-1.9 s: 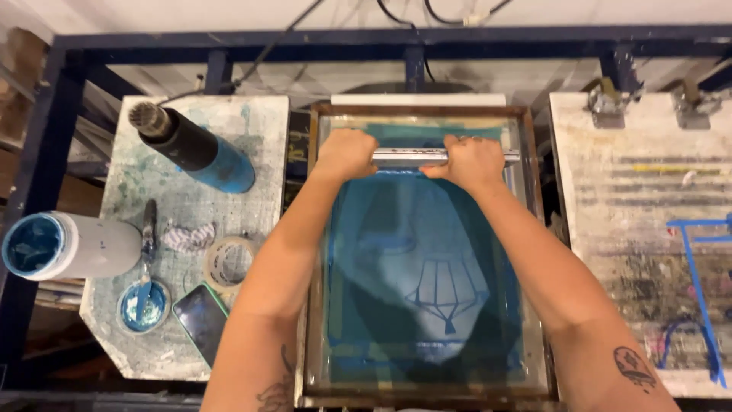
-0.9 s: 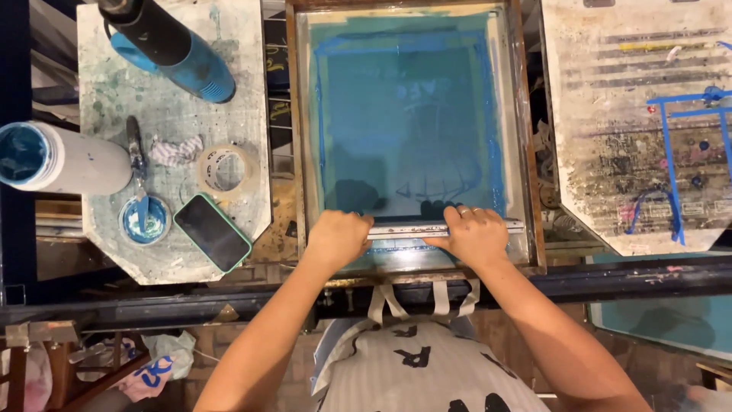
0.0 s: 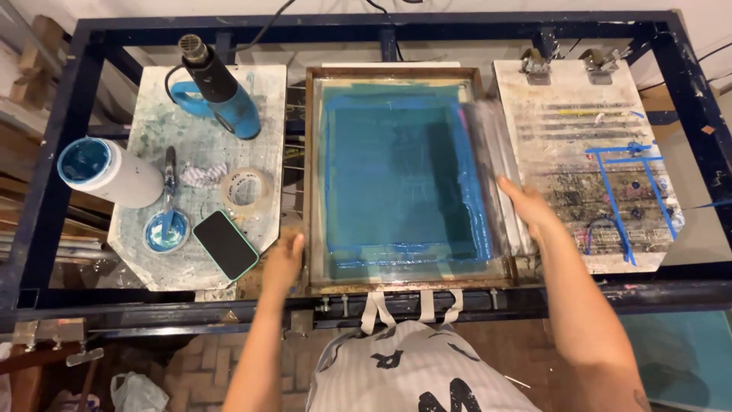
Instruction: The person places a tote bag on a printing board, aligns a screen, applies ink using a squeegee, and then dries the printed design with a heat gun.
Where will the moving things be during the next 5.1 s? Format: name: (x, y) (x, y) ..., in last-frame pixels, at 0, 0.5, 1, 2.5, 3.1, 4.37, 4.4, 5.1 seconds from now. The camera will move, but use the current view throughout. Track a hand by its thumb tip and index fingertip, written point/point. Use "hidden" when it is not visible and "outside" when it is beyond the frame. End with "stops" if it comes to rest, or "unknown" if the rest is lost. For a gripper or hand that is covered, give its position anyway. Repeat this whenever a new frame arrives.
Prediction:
metal squeegee: (494, 179) (498, 188) (557, 182) outside outside outside outside outside
wood-framed printing screen: (403, 181) (400, 178) (426, 165) (697, 202) (669, 196) (709, 209) stops
left hand: (306, 234)/(298, 236) (300, 235)/(305, 251) (314, 232)/(323, 242) (577, 263)/(559, 270) (553, 270)/(547, 278) (569, 270)/(562, 280) stops
right hand: (500, 178)/(511, 191) (508, 185)/(505, 201) (552, 180)/(554, 198) outside (657, 138)/(670, 124) (687, 280)/(705, 264) (688, 285)/(705, 268) outside

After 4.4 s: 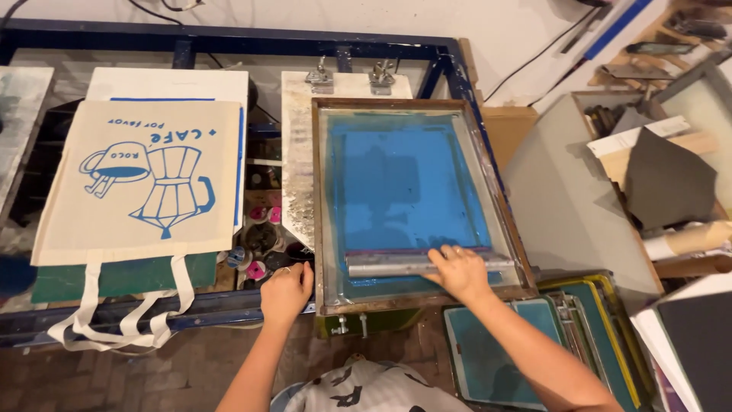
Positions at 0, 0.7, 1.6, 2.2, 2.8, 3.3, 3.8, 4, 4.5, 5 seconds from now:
metal squeegee: (426, 263) (495, 166) (449, 161) (438, 168) (379, 183) (524, 197) (521, 200) (524, 195) (522, 203) hidden
wood-framed printing screen: (409, 200) (409, 200) (400, 201) (396, 202) (399, 205) (419, 205) (417, 199) (423, 195) (348, 188) (348, 188)
left hand: (305, 267)/(302, 278) (305, 263)/(298, 278) (319, 273)/(305, 283) (319, 276)/(309, 283) (316, 277)/(306, 282) (324, 273)/(314, 283) (327, 259)/(317, 257) (339, 258)/(330, 255) (327, 272)/(317, 259) (95, 332)/(102, 294)
right hand: (427, 277)/(435, 259) (485, 161)/(500, 167) (460, 182)/(466, 178) (444, 182)/(454, 179) (384, 175)/(399, 174) (509, 180)/(527, 179) (506, 185)/(516, 182) (514, 181)/(525, 178) unknown

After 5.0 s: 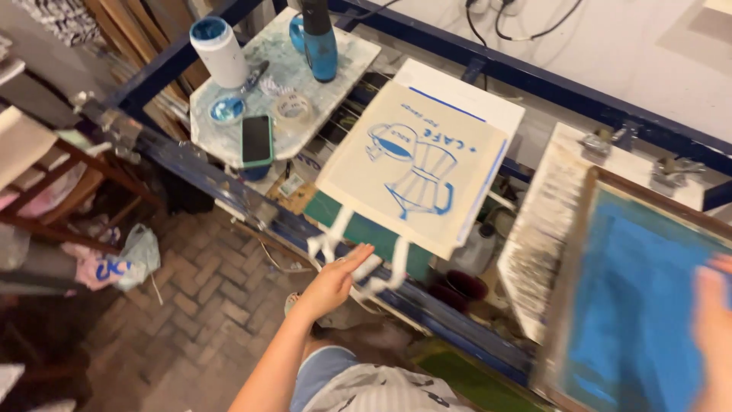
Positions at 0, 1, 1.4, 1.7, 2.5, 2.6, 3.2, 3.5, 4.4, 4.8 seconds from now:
blue and black heat gun: (317, 37) (329, 28) outside (513, 50) (399, 49) (409, 43) (392, 58) (391, 61) (431, 111) (415, 60)
left hand: (347, 273)/(371, 250) (237, 170)/(238, 164) (242, 170)/(241, 169) (243, 172)/(242, 174) stops
right hand: (652, 249)/(656, 251) (309, 30)/(307, 19) outside (476, 70)/(524, 25) (365, 66)/(406, 35) (372, 61)/(417, 32) (359, 76)/(402, 44) (360, 80)/(400, 49) (395, 131)/(437, 96) (380, 89)/(449, 40)

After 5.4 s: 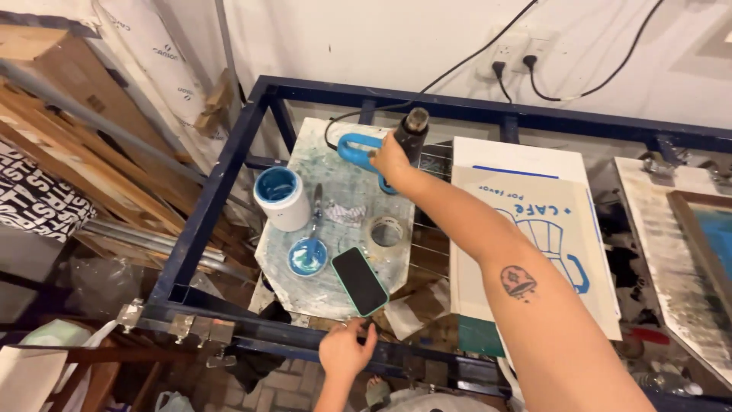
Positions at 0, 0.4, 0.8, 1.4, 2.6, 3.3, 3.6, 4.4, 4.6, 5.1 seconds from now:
metal squeegee: hidden hidden outside outside outside outside outside (721, 255) outside (577, 147)
wood-framed printing screen: (709, 246) (709, 246) (709, 246) outside (696, 217) (562, 214) (537, 226) (515, 246) (523, 244) (523, 244)
blue and black heat gun: (400, 149) (383, 154) stops
left hand: (372, 326)/(364, 323) (364, 322)/(361, 319) (371, 323)/(369, 314) outside/(722, 347) (574, 254)/(560, 254) (445, 263)/(444, 261) (439, 260)/(435, 259) (443, 279)/(422, 260) (532, 366)/(515, 335) (541, 399)/(520, 354)
right hand: (393, 171)/(377, 159) (398, 173)/(381, 160) (478, 248)/(473, 226) outside outside outside/(708, 297) (722, 286)/(679, 277) (682, 271)/(650, 276) (697, 259)/(661, 253) (552, 168)/(563, 158)

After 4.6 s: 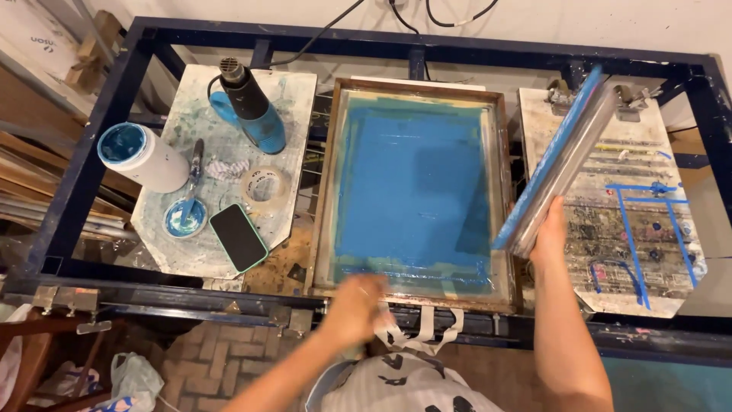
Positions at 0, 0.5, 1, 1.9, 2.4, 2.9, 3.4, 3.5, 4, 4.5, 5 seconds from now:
metal squeegee: (556, 164) (414, 76) (405, 80) (432, 84) (429, 129) (429, 190) (431, 237) (432, 232) (435, 86) (428, 90) (429, 85)
left hand: (394, 310)/(386, 281) (417, 337)/(404, 297) (404, 304)/(407, 295) (376, 117)/(375, 114) (370, 165)/(367, 160) (365, 216)/(366, 213) (365, 260)/(363, 256) (368, 259)/(365, 253) (380, 116)/(376, 110) (382, 117)/(379, 114) (374, 120)/(372, 117)
right hand: (561, 191)/(538, 187) (434, 103)/(448, 90) (413, 109)/(445, 97) (439, 129)/(465, 114) (436, 173)/(464, 164) (440, 228)/(463, 219) (445, 266)/(468, 254) (445, 260)/(468, 247) (445, 125)/(467, 111) (444, 124)/(462, 114) (434, 129)/(464, 118)

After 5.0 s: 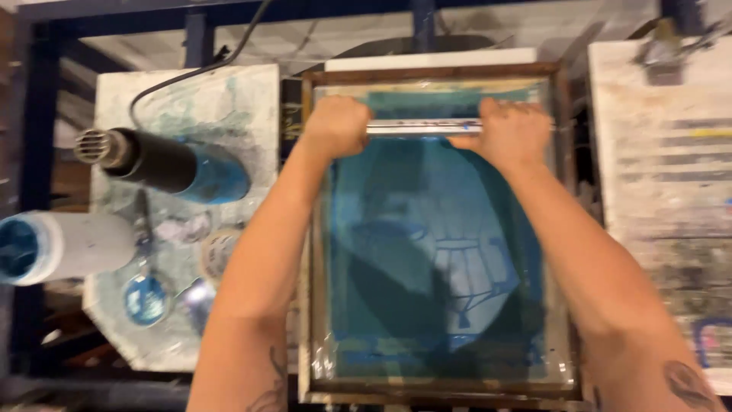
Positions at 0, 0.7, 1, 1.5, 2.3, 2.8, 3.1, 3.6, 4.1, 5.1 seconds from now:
metal squeegee: (432, 127) (437, 254) (443, 306) (449, 270) (430, 131) (432, 111) (435, 168) (442, 272) (441, 308) (605, 256)
left hand: (359, 134)/(356, 128) (364, 261)/(362, 252) (368, 310)/(367, 305) (378, 285)/(370, 275) (373, 131)/(372, 122) (370, 127)/(359, 115) (368, 178)/(359, 168) (371, 279)/(365, 269) (378, 317)/(370, 301) (311, 302)/(312, 301)
right hand: (450, 140)/(496, 121) (455, 265)/(501, 256) (464, 317)/(508, 310) (477, 290)/(521, 269) (466, 135)/(479, 121) (447, 127)/(484, 102) (442, 185)/(486, 163) (449, 293)/(494, 279) (457, 336)/(498, 316) (613, 285)/(584, 287)

